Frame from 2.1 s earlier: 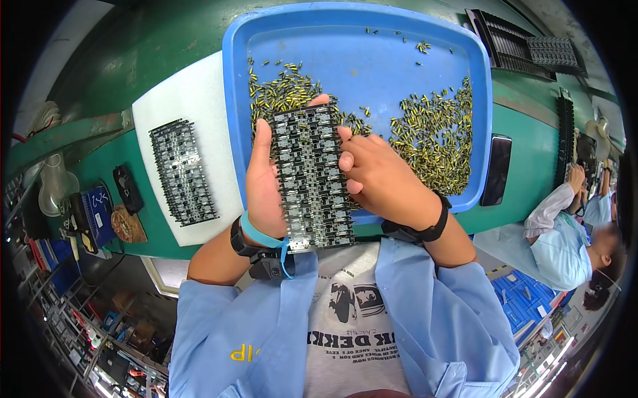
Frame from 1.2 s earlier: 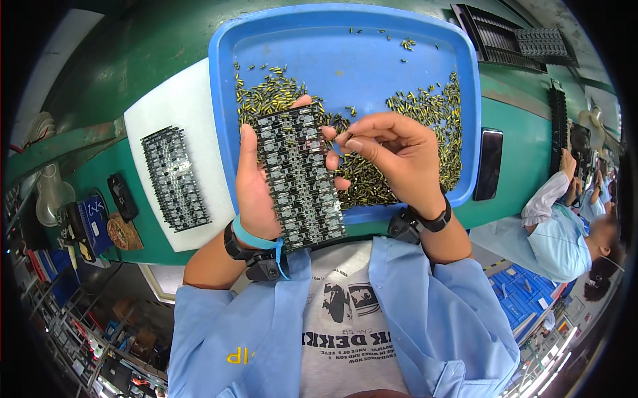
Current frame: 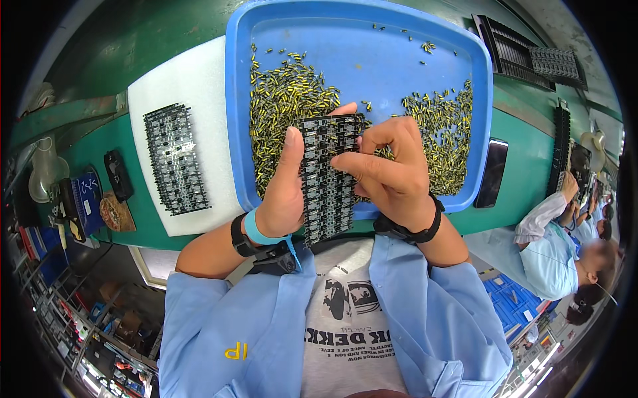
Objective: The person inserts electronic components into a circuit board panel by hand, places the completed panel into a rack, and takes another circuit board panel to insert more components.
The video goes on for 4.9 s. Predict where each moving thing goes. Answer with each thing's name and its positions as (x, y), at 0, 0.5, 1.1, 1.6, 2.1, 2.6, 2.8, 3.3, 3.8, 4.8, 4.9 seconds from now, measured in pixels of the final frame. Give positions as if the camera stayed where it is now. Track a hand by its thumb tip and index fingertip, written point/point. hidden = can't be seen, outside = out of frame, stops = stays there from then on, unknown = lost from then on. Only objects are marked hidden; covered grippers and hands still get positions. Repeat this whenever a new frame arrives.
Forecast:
dark circuit board panel: (330, 177) (329, 178) (311, 168) (308, 166) (305, 164) (308, 165) (309, 166) (315, 169) (319, 170) (316, 169) (314, 168)
small black and yellow capacitor: hidden hidden hidden (339, 155) (368, 126) (366, 128) (366, 130) (355, 139) (327, 168) hidden hidden
left hand: (286, 119)/(349, 106) (290, 116)/(355, 109) (254, 102)/(335, 87) (252, 100)/(327, 84) (244, 104)/(323, 85) (250, 105)/(326, 87) (250, 106)/(327, 87) (256, 109)/(332, 92) (270, 108)/(339, 94) (265, 105)/(336, 93) (263, 103)/(334, 92)
right hand: (354, 170)/(338, 159) (352, 181)/(333, 165) (360, 159)/(356, 132) (350, 159)/(345, 154) (374, 135)/(367, 119) (371, 136)/(365, 126) (371, 134)/(361, 124) (359, 145)/(356, 132) (332, 174)/(327, 160) (339, 180)/(322, 162) (340, 178)/(322, 159)

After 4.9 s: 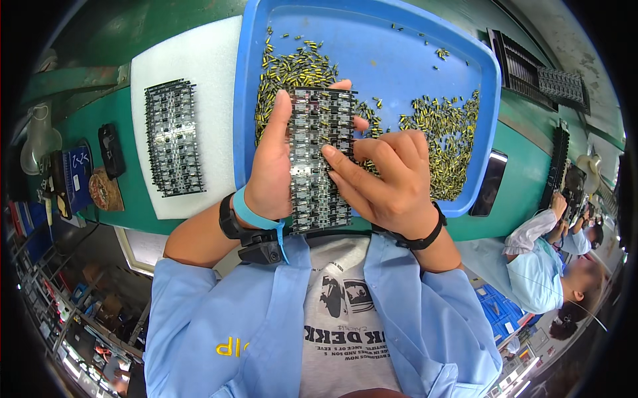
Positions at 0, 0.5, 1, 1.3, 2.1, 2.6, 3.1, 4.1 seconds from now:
dark circuit board panel: (320, 159) (309, 150) (308, 149) (305, 146) (319, 157) (326, 162) (325, 162) (311, 154)
small black and yellow capacitor: hidden hidden (358, 139) (359, 142) (341, 159) (331, 171) (330, 172) hidden
left hand: (276, 87)/(348, 85) (246, 84)/(329, 66) (247, 84)/(324, 68) (246, 84)/(321, 66) (269, 90)/(341, 81) (284, 95)/(352, 88) (286, 96)/(350, 90) (258, 84)/(336, 72)
right hand: (344, 172)/(330, 151) (342, 173)/(347, 168) (365, 143)/(363, 125) (367, 143)/(365, 127) (351, 159)/(349, 146) (344, 172)/(338, 168) (346, 177)/(338, 171) (361, 158)/(359, 144)

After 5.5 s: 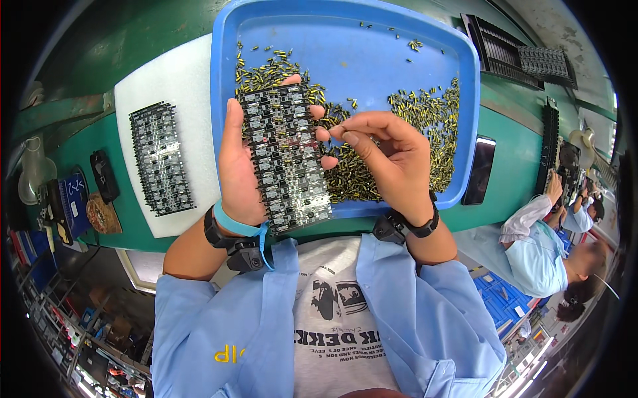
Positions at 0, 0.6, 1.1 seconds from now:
small black and yellow capacitor: (344, 130) (340, 138) (306, 183)
left hand: (228, 100)/(296, 79) (237, 101)/(306, 83) (237, 106)/(310, 87)
right hand: (348, 137)/(340, 124) (344, 143)/(342, 133) (326, 183)/(311, 179)

